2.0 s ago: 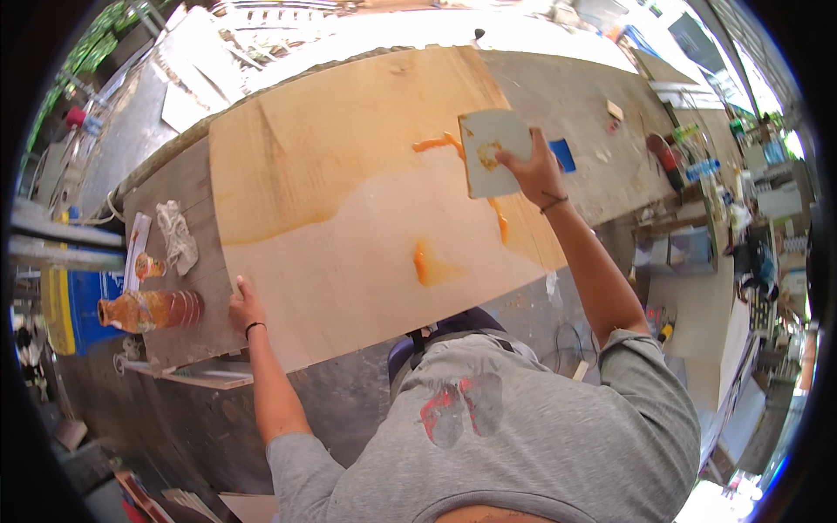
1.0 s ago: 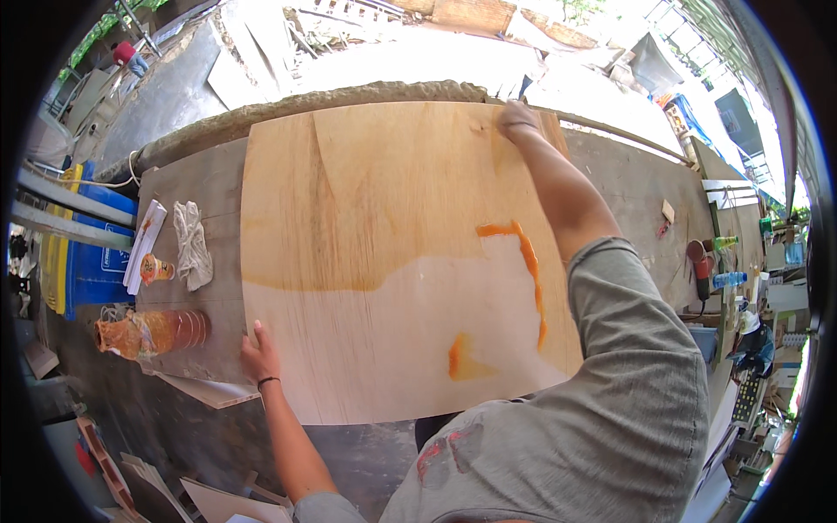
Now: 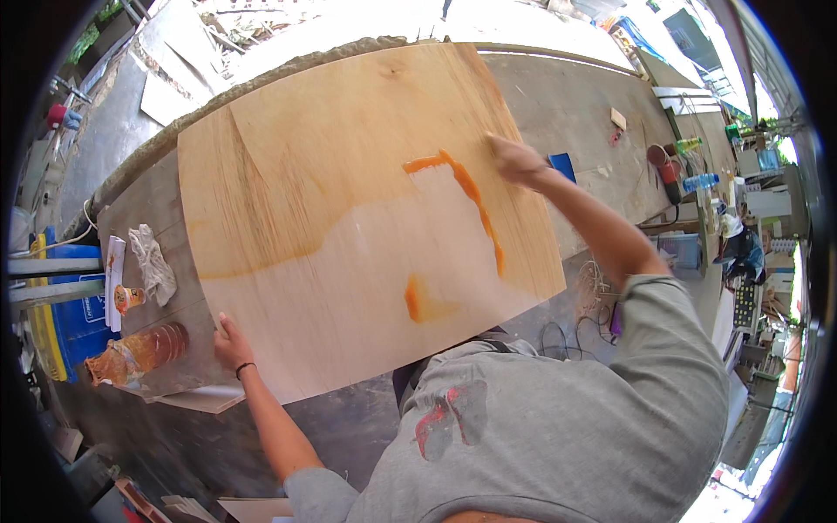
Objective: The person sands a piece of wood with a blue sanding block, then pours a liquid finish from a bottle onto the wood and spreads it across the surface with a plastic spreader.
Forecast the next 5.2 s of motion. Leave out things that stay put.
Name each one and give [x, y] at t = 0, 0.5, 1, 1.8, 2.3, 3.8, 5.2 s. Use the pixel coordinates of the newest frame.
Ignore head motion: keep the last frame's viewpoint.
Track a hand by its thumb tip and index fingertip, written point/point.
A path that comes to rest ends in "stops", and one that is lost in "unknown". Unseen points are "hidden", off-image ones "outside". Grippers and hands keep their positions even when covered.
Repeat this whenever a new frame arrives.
white plastic spreader: [494, 141] [425, 198] [488, 180] [324, 241] [331, 230] [244, 275] [271, 309]
left hand: [223, 314]/[228, 334] [221, 309]/[223, 327] [245, 350]/[233, 359] [272, 376]/[273, 372] [274, 377]/[277, 373] [285, 388]/[287, 379] [267, 383]/[278, 382]
right hand: [494, 158]/[483, 145] [462, 204]/[425, 210] [487, 191]/[487, 182] [355, 247]/[333, 245] [319, 232]/[330, 228] [256, 295]/[258, 284] [289, 327]/[278, 307]

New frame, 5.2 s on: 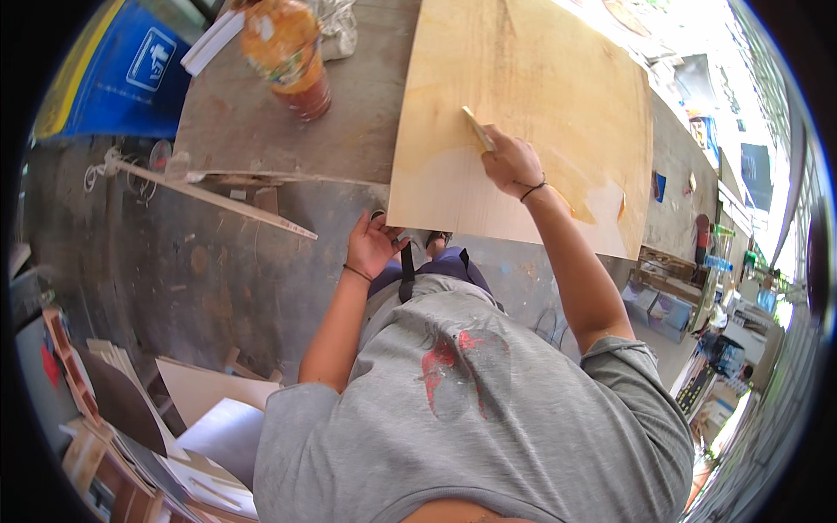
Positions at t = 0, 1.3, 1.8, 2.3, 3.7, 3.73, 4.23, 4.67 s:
white plastic spreader: [479, 129] [570, 138] [431, 267] [512, 169] [574, 189] [566, 202] [626, 175] [620, 227]
left hand: [365, 212]/[389, 213] [359, 315]/[374, 318] [388, 311]/[397, 317] [406, 321]/[411, 324] [417, 323]/[420, 330] [417, 324]/[421, 332] [415, 320]/[417, 321] [434, 341]/[435, 341]
right hand: [492, 154]/[484, 133] [576, 157]/[565, 134] [474, 262]/[444, 247] [538, 194]/[518, 175] [601, 206]/[585, 188] [591, 222]/[574, 206] [636, 192]/[624, 173] [625, 238]/[611, 226]

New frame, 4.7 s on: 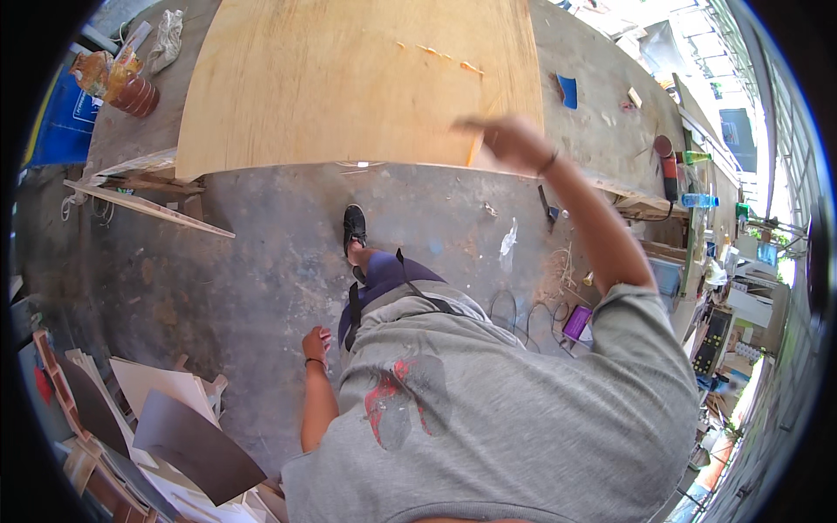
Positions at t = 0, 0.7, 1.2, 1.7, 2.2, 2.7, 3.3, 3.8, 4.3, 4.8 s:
white plastic spreader: [471, 126] [492, 127] [477, 47] [473, 91] [498, 133] [479, 147] [528, 87] [412, 76] [401, 92] [459, 203]
left hand: [318, 325]/[324, 327] [345, 352]/[350, 353] [364, 310]/[371, 313] [381, 346]/[379, 344] [362, 287]/[368, 291] [344, 293]/[351, 297] [279, 242]/[285, 248] [279, 283]/[284, 290] [273, 237]/[278, 246] [272, 243]/[277, 251]
right hand: [489, 141]/[452, 125] [527, 147]/[503, 134] [507, 77]/[487, 56] [510, 108]/[482, 99] [533, 155]/[512, 141] [517, 170]/[496, 150] [521, 87]/[522, 84] [449, 94]/[416, 86] [418, 124]/[417, 120] [498, 209]/[473, 192]

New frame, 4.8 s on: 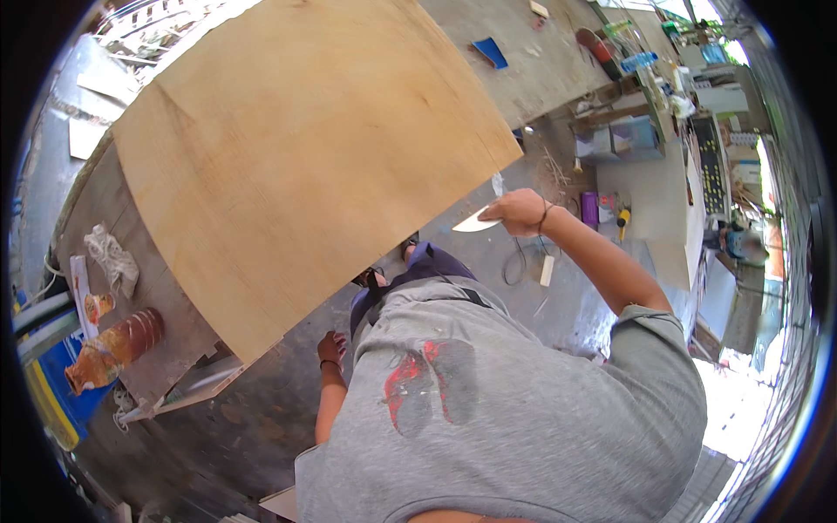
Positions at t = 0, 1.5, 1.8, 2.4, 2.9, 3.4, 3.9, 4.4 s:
white plastic spreader: [476, 221] [394, 100] [268, 152] [449, 141] [276, 286] [443, 143] [258, 221] [343, 215]
left hand: [332, 329]/[340, 331] [344, 352]/[353, 351] [347, 350]/[355, 350] [336, 346]/[346, 344] [341, 358]/[348, 358] [365, 392]/[363, 391] [328, 397]/[333, 396] [289, 397]/[297, 396]
right hand: [508, 209]/[481, 205] [416, 95]/[384, 102] [275, 179]/[277, 179] [466, 156]/[437, 150] [297, 312]/[294, 307] [454, 171]/[448, 166] [251, 285]/[257, 277] [335, 271]/[328, 260]

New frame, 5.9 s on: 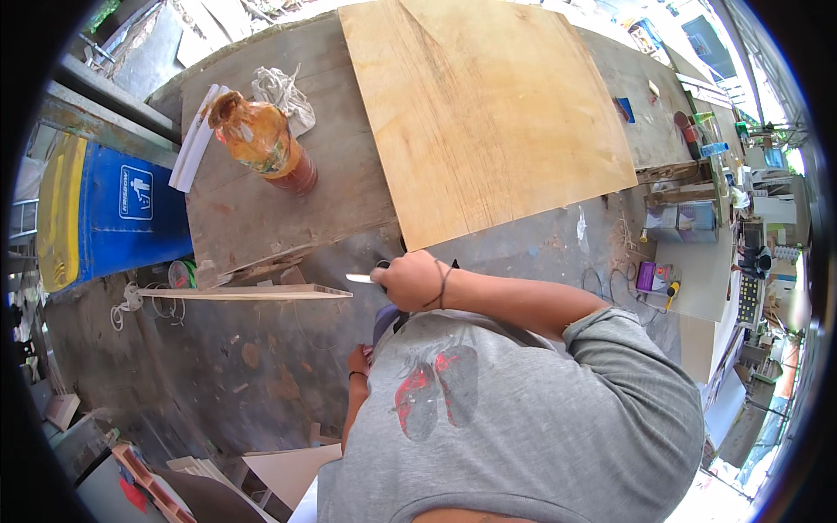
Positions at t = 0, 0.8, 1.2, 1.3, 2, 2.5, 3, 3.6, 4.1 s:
white plastic spreader: [364, 278] [257, 118] [246, 95] [242, 103] stops
large plywood sheet: [490, 107] [490, 107] [490, 107] [490, 107] [490, 107] [457, 90] [466, 73] [524, 68] [629, 159]
left hand: [362, 346]/[370, 348] [365, 350]/[373, 350] [367, 348]/[374, 348] [366, 349]/[374, 348] [413, 278]/[425, 284] [427, 248]/[457, 241] [428, 245]/[454, 237] [421, 271]/[443, 244] [367, 297]/[392, 251]
right hand: [396, 277]/[388, 270] [297, 83]/[306, 84] [278, 48]/[278, 62] [273, 58]/[274, 75] outside/[432, 8] outside/[434, 4] outside outside [755, 159]/[742, 138]

